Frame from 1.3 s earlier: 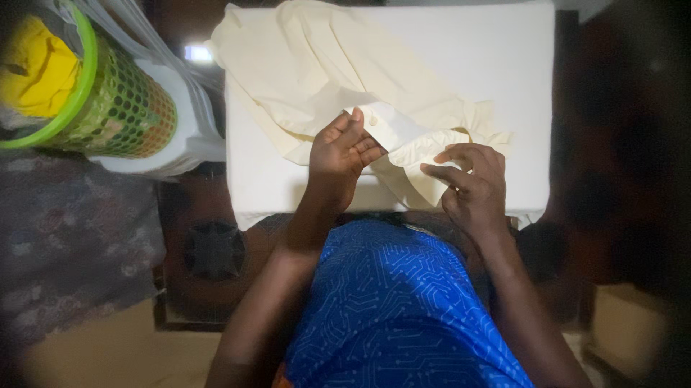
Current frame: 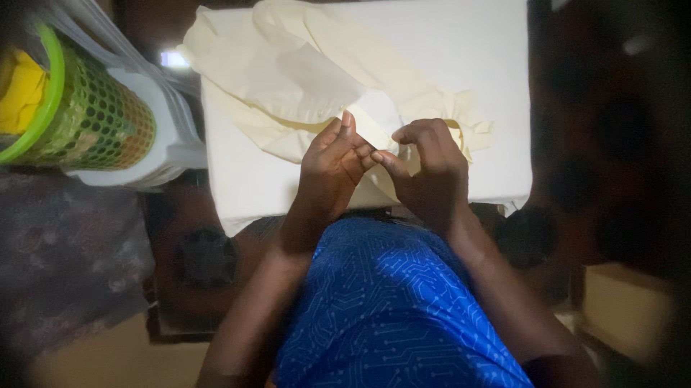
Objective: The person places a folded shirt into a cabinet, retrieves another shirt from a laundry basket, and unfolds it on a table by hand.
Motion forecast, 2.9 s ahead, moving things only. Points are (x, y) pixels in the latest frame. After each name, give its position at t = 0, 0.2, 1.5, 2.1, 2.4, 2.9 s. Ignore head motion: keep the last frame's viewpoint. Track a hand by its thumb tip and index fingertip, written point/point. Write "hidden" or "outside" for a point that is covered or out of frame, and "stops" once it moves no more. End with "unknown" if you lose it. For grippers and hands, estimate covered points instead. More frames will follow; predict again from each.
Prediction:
cream button-up shirt: (337, 95) (337, 92) (340, 99) (358, 95) (347, 103) (354, 108)
left hand: (343, 107)/(367, 125) (338, 112)/(360, 134) (365, 111)/(369, 114) (398, 122)/(402, 130) (351, 124)/(363, 112) (364, 117)/(379, 118)
right hand: (378, 155)/(402, 139) (379, 155)/(396, 143) (420, 154)/(418, 148) (426, 136)/(427, 126) (424, 157)/(430, 157) (425, 161)/(430, 163)

